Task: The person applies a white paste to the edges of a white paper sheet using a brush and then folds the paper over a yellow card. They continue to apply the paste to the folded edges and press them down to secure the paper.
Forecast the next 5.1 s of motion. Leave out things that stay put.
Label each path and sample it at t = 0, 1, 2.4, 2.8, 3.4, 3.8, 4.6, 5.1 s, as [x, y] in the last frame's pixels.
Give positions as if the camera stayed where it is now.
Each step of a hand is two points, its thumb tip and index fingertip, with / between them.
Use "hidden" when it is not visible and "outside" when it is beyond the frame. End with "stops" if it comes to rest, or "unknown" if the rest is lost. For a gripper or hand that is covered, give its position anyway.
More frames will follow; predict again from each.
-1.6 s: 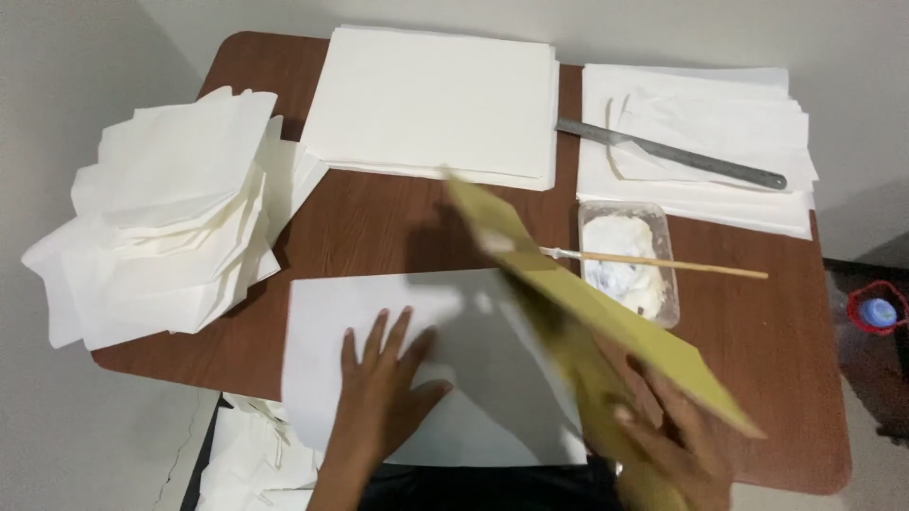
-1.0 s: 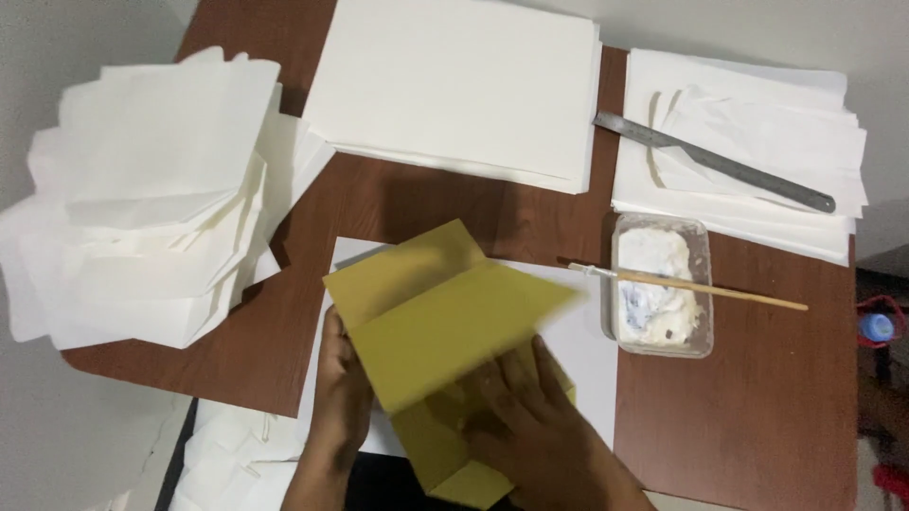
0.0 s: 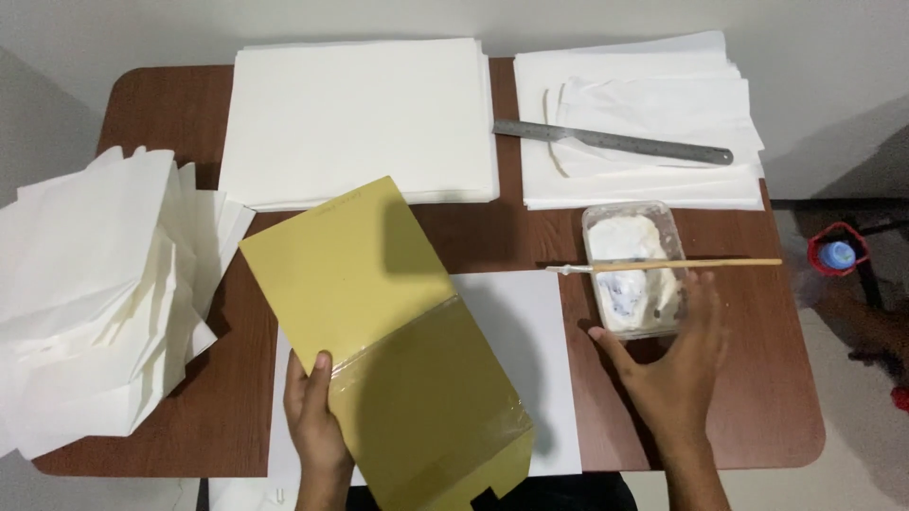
yellow card template: [391, 341] [437, 264] stops
white paper sheet: [511, 355] [511, 355] [511, 355] [511, 355] [511, 355] [368, 378] [463, 367] [469, 362]
left hand: [326, 358]/[315, 322] [354, 362]/[323, 316] [350, 360]/[319, 314] [347, 359]/[317, 314] [248, 435]/[240, 420] [341, 496]/[307, 485] [468, 404]/[479, 373] [477, 412]/[480, 346]
right hand: [595, 336]/[695, 275] [503, 367]/[534, 318] [486, 421]/[458, 381] [486, 426]/[457, 383] [490, 424]/[461, 381] [487, 424]/[461, 384] [536, 439]/[491, 372] [527, 408]/[520, 358]

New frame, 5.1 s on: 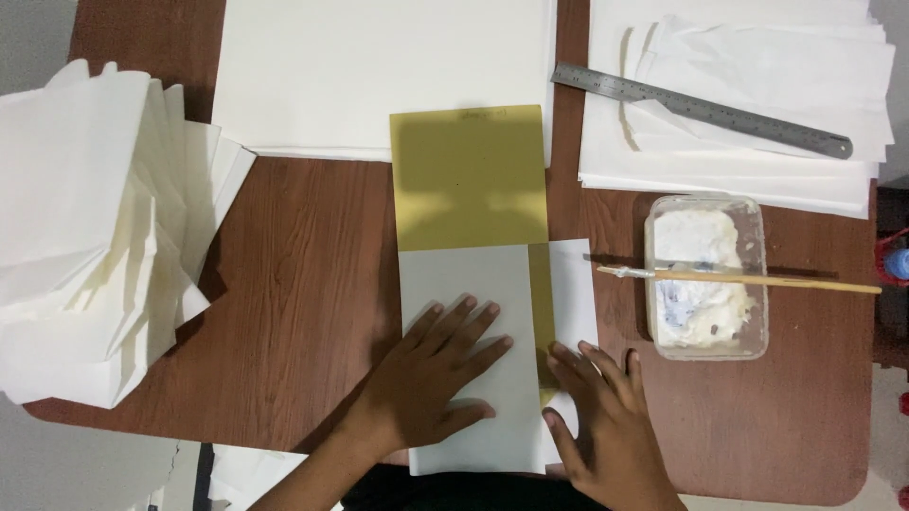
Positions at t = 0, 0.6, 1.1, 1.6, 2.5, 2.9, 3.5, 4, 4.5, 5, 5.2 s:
white paper sheet: [490, 355] [490, 364] [490, 364] [490, 364] [480, 352] [474, 352] [476, 353] [474, 361] [479, 358] [483, 358] [469, 360]
left hand: [494, 412]/[507, 342] [483, 338]/[510, 302] [479, 345]/[506, 303] [487, 313]/[509, 297] [497, 283]/[506, 259] [502, 286]/[500, 252] [503, 285]/[511, 241] [502, 286]/[507, 258] [497, 288]/[500, 243] stops
right hand: [550, 416]/[550, 360] [553, 415]/[531, 372] outside/[408, 463] [586, 410]/[610, 367] [531, 362]/[559, 358] [529, 356]/[539, 367] [529, 355]/[546, 373] [542, 331]/[538, 337] [567, 340]/[569, 352] [576, 340]/[577, 356] [535, 341]/[541, 347]

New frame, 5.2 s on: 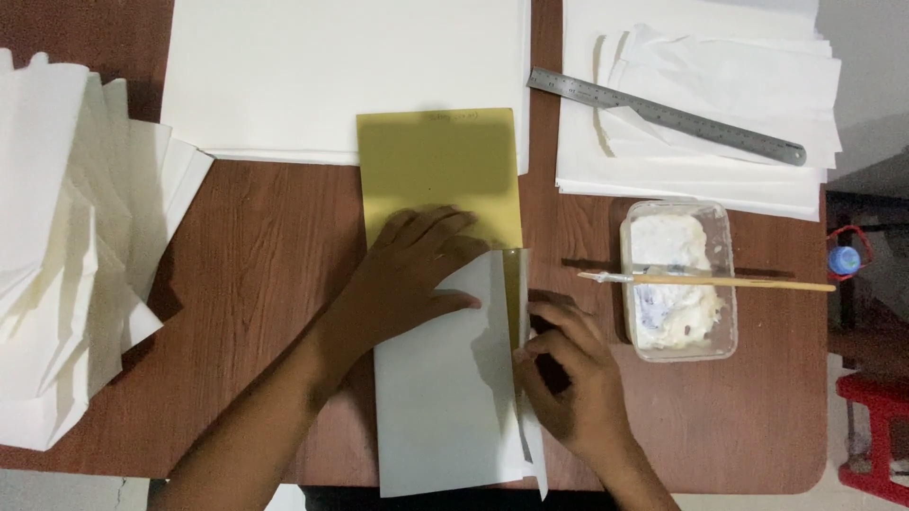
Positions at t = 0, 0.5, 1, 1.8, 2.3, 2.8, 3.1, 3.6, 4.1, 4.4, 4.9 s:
left hand: [482, 302]/[482, 246] [479, 301]/[481, 250] [475, 335]/[485, 264] [483, 363]/[494, 263] [477, 362]/[488, 273] [474, 384]/[475, 278] [473, 386]/[481, 273] [478, 382]/[487, 293] [478, 353]/[491, 291] [481, 354]/[488, 270] [479, 351]/[499, 290]
right hand: [521, 349]/[528, 355] [505, 354]/[505, 357] [504, 349]/[485, 306] [519, 409]/[509, 346] [550, 459]/[534, 405] [532, 379]/[521, 321] [522, 374]/[518, 313] [540, 367]/[525, 308] [537, 363]/[525, 304] [532, 365]/[523, 308] [506, 385]/[514, 310]

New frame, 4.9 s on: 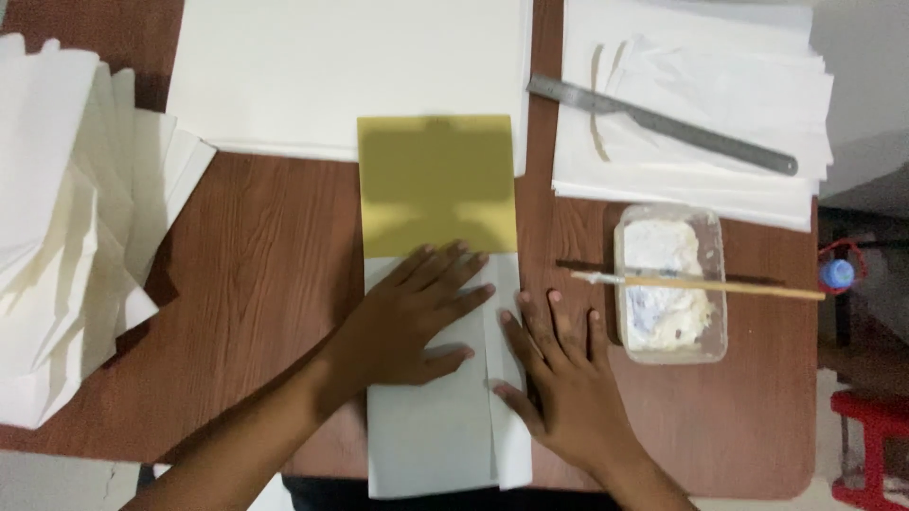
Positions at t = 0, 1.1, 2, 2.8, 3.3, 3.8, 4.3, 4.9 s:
white paper sheet: [447, 380] [449, 369] [448, 359] [451, 368] [437, 371] [437, 366] [436, 367] [435, 375]
left hand: [470, 351]/[491, 291] [489, 410]/[490, 360] [480, 396]/[506, 367] [432, 393]/[444, 323] [444, 412]/[453, 316] [446, 410]/[456, 313] [447, 413]/[456, 313] [447, 326]/[472, 288]
right hand: [495, 386]/[505, 311] [527, 409]/[543, 427] [546, 379]/[569, 415] [568, 365]/[560, 346] [501, 405]/[500, 340] [498, 416]/[490, 344] [486, 444]/[471, 351] [504, 363]/[487, 315]

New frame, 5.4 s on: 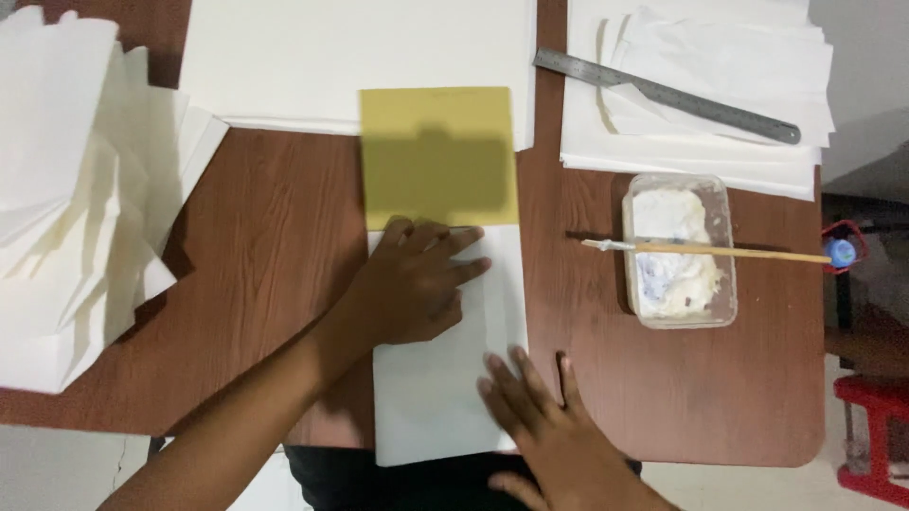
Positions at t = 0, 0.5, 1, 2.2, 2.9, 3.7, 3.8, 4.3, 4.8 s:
white paper sheet: [447, 348] [446, 365] [462, 367] [445, 360] stops
wooden-handled brush: [706, 250] [706, 250] [706, 250] [907, 266] [861, 339] [886, 266] [878, 282] [844, 278] [819, 279]
left hand: [455, 292]/[483, 267] [461, 299]/[481, 263] [456, 303]/[471, 252] [652, 338]/[658, 179] [653, 338]/[646, 184] [647, 338]/[641, 186] [645, 338]/[640, 185] [642, 333]/[641, 186] [514, 270]/[501, 228]
right hand: [484, 482]/[478, 380] [470, 445]/[471, 374] [549, 426]/[562, 373] [823, 246]/[812, 247] [720, 261]/[719, 258] [752, 262]/[728, 280] [757, 261]/[738, 266] [731, 283]/[725, 288] [823, 281]/[829, 288]

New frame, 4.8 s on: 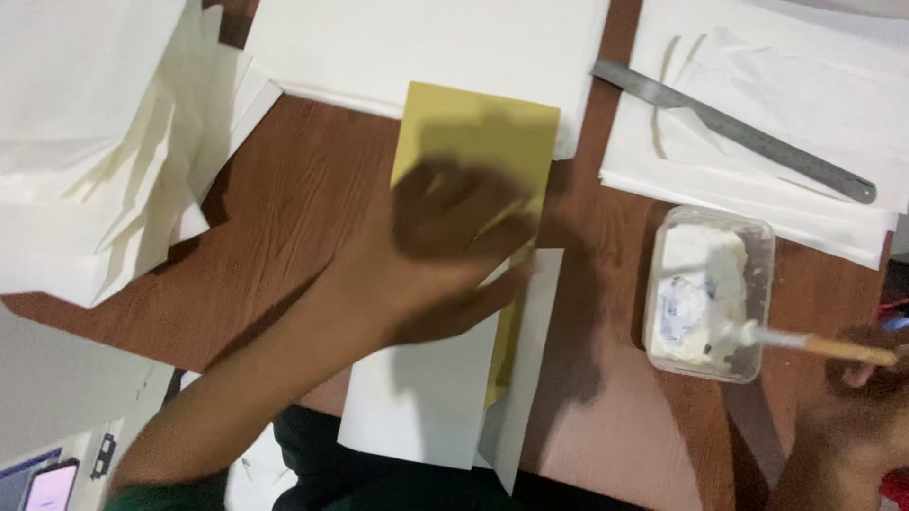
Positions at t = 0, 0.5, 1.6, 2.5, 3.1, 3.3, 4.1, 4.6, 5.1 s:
wooden-handled brush: [866, 353] [655, 290] [630, 388] [654, 336] [543, 427] [602, 449] [648, 349] [529, 452] [515, 487]
left hand: [518, 276]/[515, 232] [456, 406]/[462, 309] [455, 404]/[459, 304] [456, 407]/[460, 306] [456, 405]/[461, 305] [457, 407]/[461, 307] [457, 404]/[461, 306] [456, 404]/[461, 306] [453, 387]/[461, 305]
right hand: [869, 356]/[876, 365] [535, 335]/[544, 346] [527, 389]/[536, 400] [542, 357]/[536, 371] [498, 375]/[514, 371] [513, 390]/[530, 401] [533, 353]/[529, 358] [484, 414]/[506, 406] [475, 450]/[504, 446]

